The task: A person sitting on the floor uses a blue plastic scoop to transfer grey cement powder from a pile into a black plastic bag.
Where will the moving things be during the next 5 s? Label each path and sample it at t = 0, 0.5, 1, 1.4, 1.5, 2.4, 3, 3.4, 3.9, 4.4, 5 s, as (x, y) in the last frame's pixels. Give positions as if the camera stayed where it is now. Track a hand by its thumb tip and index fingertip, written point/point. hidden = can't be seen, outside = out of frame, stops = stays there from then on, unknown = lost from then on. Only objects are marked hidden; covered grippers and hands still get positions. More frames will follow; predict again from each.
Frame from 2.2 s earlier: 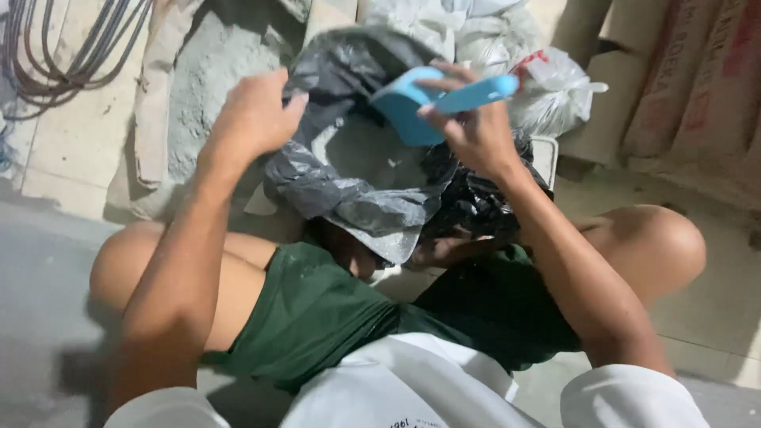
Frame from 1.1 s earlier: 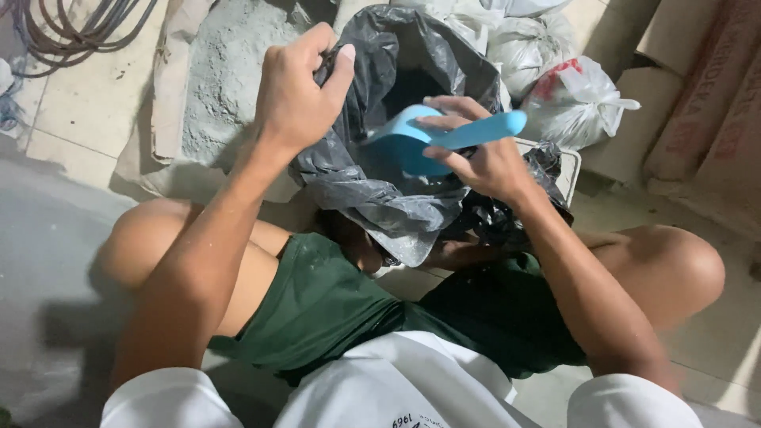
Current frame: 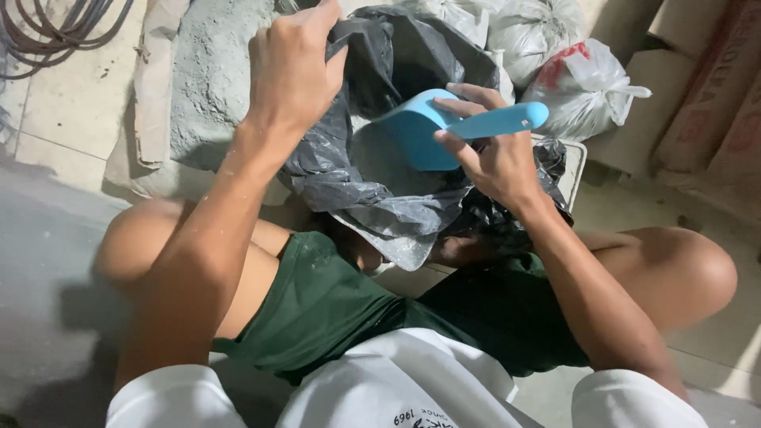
blue plastic scoop: (440, 128) (422, 144) (425, 140) (451, 120) (458, 115) outside outside (253, 18) (243, 32) outside outside
black plastic bag with cement: (392, 133) (400, 131) (400, 137) (402, 138) (404, 135) (402, 148) stops
left hand: (348, 39)/(335, 31) (356, 55)/(356, 34) (346, 74)/(356, 43) (336, 92)/(337, 60) (332, 87)/(328, 56) (153, 50)/(115, 14) (147, 79)/(141, 63) (156, 52)/(161, 47) (150, 43)/(160, 44) (149, 44)/(161, 51) (219, 15)/outside
right hand: (439, 134)/(440, 102) (431, 132)/(429, 117) (450, 124)/(438, 114) (497, 101)/(473, 90) (513, 94)/(484, 84) outside outside outside outside/(267, 15) outside outside

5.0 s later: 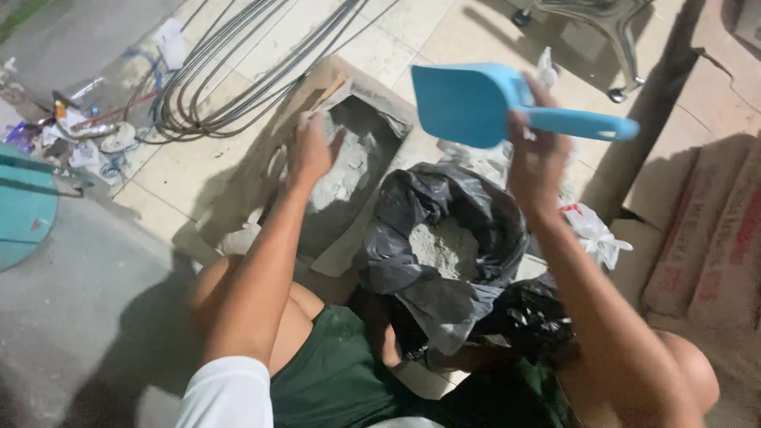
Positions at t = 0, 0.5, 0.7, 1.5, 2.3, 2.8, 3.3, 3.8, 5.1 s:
blue plastic scoop: (490, 107) (516, 229) (498, 220) (495, 243) (476, 236) (464, 238) (495, 232) (540, 223) (308, 111)
black plastic bag with cement: (442, 250) (414, 242) (414, 235) (439, 230) (440, 235) (443, 236) (440, 239) (434, 237) (432, 231)
left hand: (343, 128)/(321, 114) (406, 202)/(393, 172) (406, 177)/(406, 169) (467, 161)/(479, 155) (481, 171)/(494, 163) (474, 175)/(484, 166) (422, 217)/(390, 207) (378, 207)/(372, 201) (257, 95)/(249, 90)
right hand: (512, 110)/(528, 78) (519, 233)/(516, 210) (491, 242)/(493, 217) (494, 262)/(495, 234) (493, 231)/(492, 222) (483, 229)/(471, 226) (533, 222)/(518, 216) (605, 214)/(567, 206) (313, 90)/(314, 87)

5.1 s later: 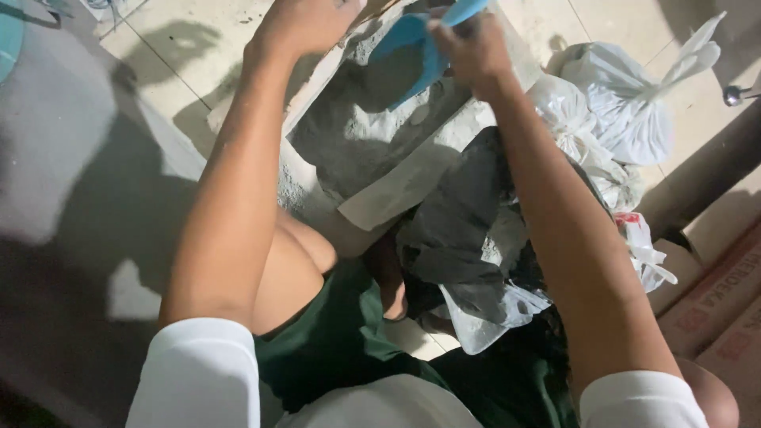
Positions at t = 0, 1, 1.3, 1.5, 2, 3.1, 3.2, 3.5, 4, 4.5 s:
blue plastic scoop: (414, 53) (406, 63) (450, 54) (501, 36) (709, 151) (610, 306) (578, 309) (569, 309) (591, 311) (551, 320)
black plastic bag with cement: (482, 238) (482, 238) (482, 238) (482, 238) (482, 238) (506, 251) (482, 234) (474, 234) (478, 231) (508, 244)
left hand: (354, 3)/outside (358, 37)/(359, 20) (383, 7)/outside outside (492, 151)/(449, 127) (562, 203)/(525, 178) (502, 166)/(476, 143) (492, 207)/(429, 177) (475, 192)/(457, 197) (543, 214)/(530, 229)
right hand: (435, 28)/(436, 20) (431, 39)/(422, 34) (498, 32)/(474, 40) (572, 31)/(536, 26) outside/(735, 170) (651, 321)/(640, 308) (596, 322)/(600, 298) (549, 323)/(569, 290) (573, 310)/(586, 281) (530, 333)/(526, 306)

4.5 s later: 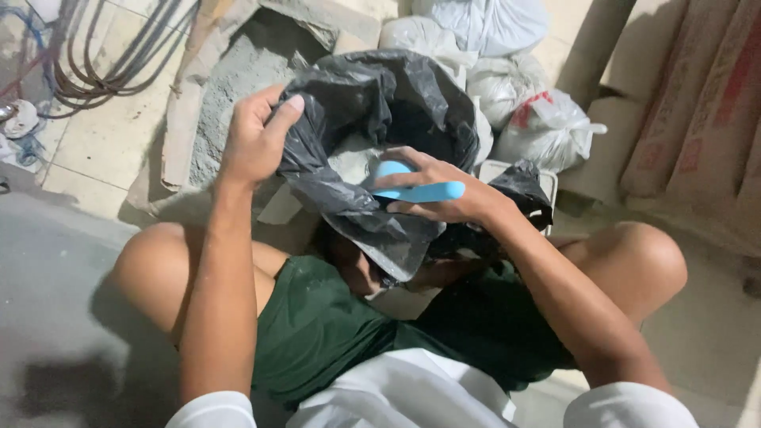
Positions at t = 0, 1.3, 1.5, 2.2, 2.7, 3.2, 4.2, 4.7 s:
blue plastic scoop: (402, 184) (259, 41) (253, 66) (255, 83) (266, 44) (420, 56) (442, 138) (410, 171)
black plastic bag with cement: (378, 155) (387, 186) (387, 186) (387, 186) (387, 186) (387, 186) (383, 167) (384, 161)
left hand: (299, 100)/(310, 119) (185, 79)/(171, 60) (188, 76)/(168, 53) (182, 76)/(175, 60) (136, 37)/(129, 15) (283, 77)/(274, 55) (361, 69)/(353, 70) (360, 68)/(353, 69)
right hand: (393, 205)/(374, 185) (247, 22)/(253, 6) (245, 53)/(247, 33) (243, 59)/(265, 63) (288, 27)/(276, 21) (475, 35)/(441, 38) (471, 117)/(458, 99) (405, 196)/(390, 167)

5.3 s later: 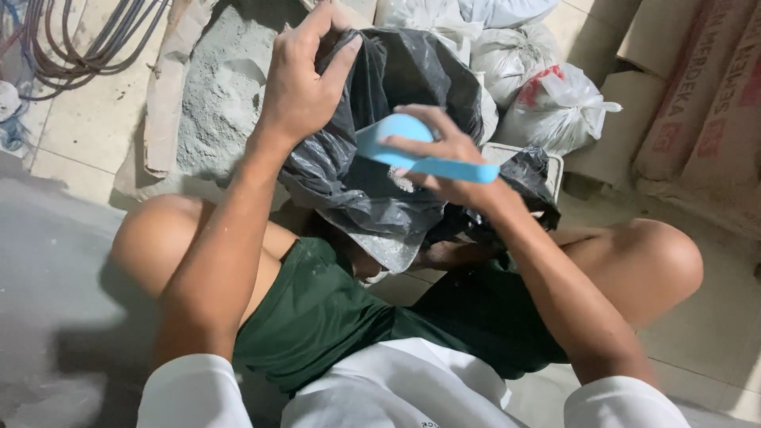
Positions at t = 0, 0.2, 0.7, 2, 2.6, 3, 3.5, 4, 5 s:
blue plastic scoop: (404, 145) (393, 159) (422, 169) (208, 52) (239, 72) (235, 8) outside (482, 66) (438, 123)
black plastic bag with cement: (380, 143) (383, 144) (384, 145) (377, 152) (377, 152) (377, 152) (377, 152) (368, 145) (363, 140)
left hand: (356, 44)/(346, 46) (357, 48)/(349, 48) (344, 43)/(340, 38) (177, 91)/(166, 78) (159, 73)/(168, 82) (88, 21)/outside (214, 8)/outside (312, 67)/(291, 65) (310, 3)/(303, 28)
right hand: (396, 173)/(383, 146) (394, 181)/(375, 152) (422, 190)/(406, 160) (194, 24)/(207, 21) (222, 35)/(252, 51) outside outside (552, 38)/(497, 47) (474, 96)/(461, 81)

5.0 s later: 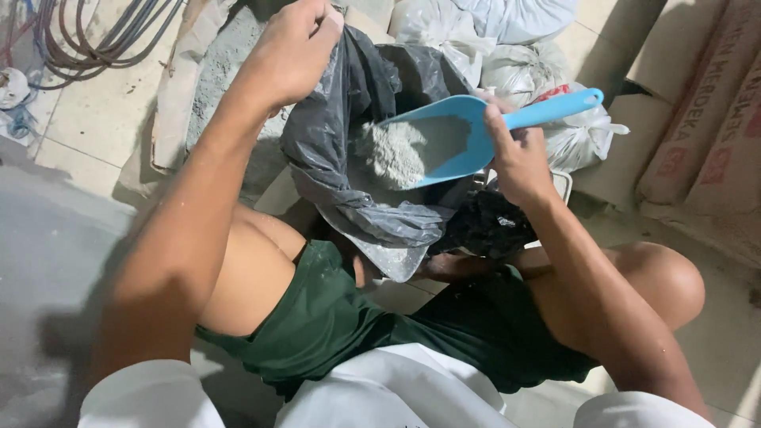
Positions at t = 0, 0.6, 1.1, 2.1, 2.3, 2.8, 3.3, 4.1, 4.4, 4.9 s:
blue plastic scoop: (452, 137) (468, 126) (454, 146) (414, 161) (445, 134) (412, 178) outside (223, 58) (232, 91) (247, 66)
black plastic bag with cement: (378, 152) (386, 158) (381, 147) (385, 155) (387, 158) (391, 164) (362, 168) stops
left hand: (334, 20)/(326, 43) (385, 215)/(380, 201) (395, 244)/(385, 245) (335, 126)/(318, 139) (337, 130)/(325, 145) (348, 131)/(319, 169) (165, 64)/(156, 59) (163, 103)/(169, 101) (159, 99)/(168, 97) (117, 35)/(109, 40)
right hand: (489, 112)/(475, 97) (501, 103)/(495, 85) (477, 108)/(472, 119) (419, 184)/(400, 154) (434, 162)/(426, 130) (417, 206)/(395, 175) outside (211, 51)/(216, 33) (215, 74)/(239, 81) (238, 21)/(269, 42)

